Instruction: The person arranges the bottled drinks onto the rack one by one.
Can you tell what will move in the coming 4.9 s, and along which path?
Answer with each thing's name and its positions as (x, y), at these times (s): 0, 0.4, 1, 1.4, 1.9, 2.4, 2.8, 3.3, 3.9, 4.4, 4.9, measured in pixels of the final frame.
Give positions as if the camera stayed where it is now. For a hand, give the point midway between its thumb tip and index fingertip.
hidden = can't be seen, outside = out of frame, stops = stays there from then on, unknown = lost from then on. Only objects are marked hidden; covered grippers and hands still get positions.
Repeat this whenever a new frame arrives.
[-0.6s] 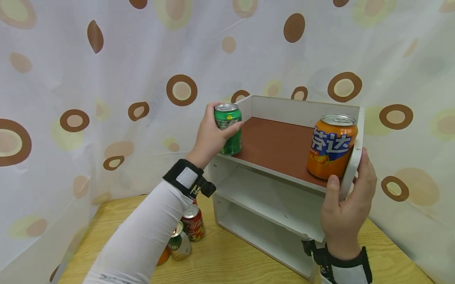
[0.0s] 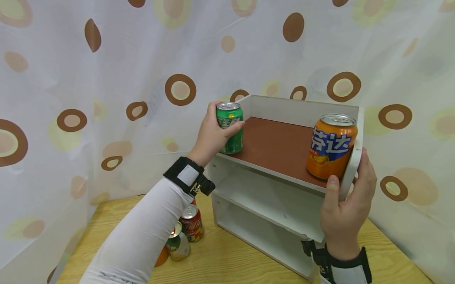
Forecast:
green Sprite can: (230, 128) (229, 128) (229, 129) (230, 128) (240, 129) (250, 130) (257, 131) (266, 133) (280, 135) (289, 137) (294, 139)
left hand: (239, 114) (234, 122) (231, 130) (232, 132) (239, 133) (249, 135) (255, 136) (264, 138) (277, 140) (285, 143) (290, 143)

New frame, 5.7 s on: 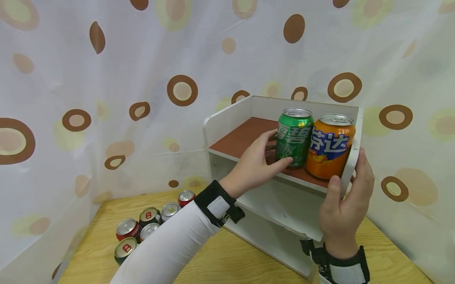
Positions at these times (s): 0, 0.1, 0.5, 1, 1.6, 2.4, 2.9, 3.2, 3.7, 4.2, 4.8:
dark green and gold kvass can: (125, 252) (125, 252) (125, 252) (125, 252) (125, 252) (132, 258) (132, 258) (131, 258) (130, 257) (130, 256) (121, 248)
left hand: (287, 145) (282, 146) (264, 156) (222, 179) (180, 205) (143, 229) (142, 240) (142, 243) (144, 250) (144, 247) (135, 241)

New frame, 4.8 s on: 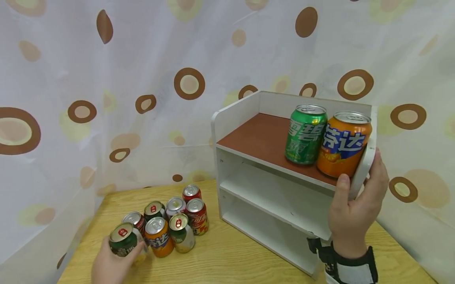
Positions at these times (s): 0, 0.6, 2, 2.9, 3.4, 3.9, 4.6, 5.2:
dark green and gold kvass can: (127, 242) (120, 225) (163, 139) (189, 127) (203, 128) (224, 131) (234, 133) (236, 128)
left hand: (140, 235) (133, 214) (177, 131) (200, 121) (215, 122) (232, 124) (239, 126) (242, 125)

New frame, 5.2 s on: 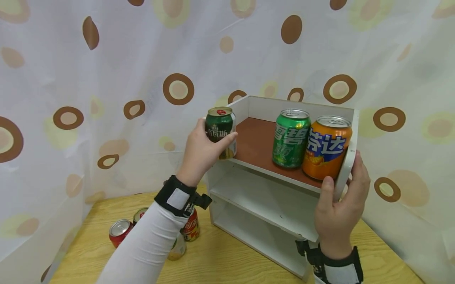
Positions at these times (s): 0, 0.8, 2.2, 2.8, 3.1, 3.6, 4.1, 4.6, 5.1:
dark green and gold kvass can: (221, 133) (225, 131) (231, 128) (232, 128) (232, 128) (232, 129) (237, 129) (244, 129) (248, 129)
left hand: (230, 129) (232, 126) (240, 128) (239, 134) (234, 134) (234, 135) (239, 135) (245, 136) (249, 136)

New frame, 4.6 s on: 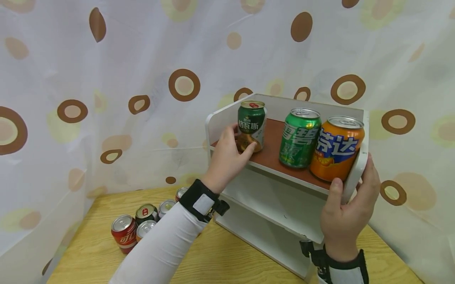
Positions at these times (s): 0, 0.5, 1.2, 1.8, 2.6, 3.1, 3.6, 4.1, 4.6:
dark green and gold kvass can: (251, 127) (255, 127) (264, 129) (269, 130) stops
left hand: (251, 134) (255, 135) (263, 138) (267, 138) (250, 144) (230, 157) (198, 174) (180, 198) (187, 213)

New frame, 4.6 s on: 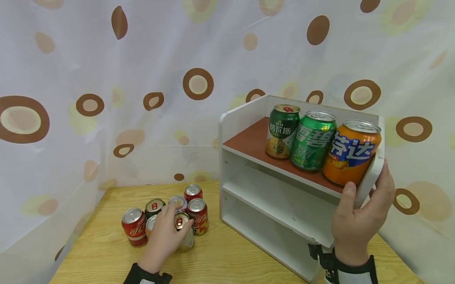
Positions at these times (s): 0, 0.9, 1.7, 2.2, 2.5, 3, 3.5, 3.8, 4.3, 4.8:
left hand: (195, 209) (197, 218) (196, 221) (198, 223) stops

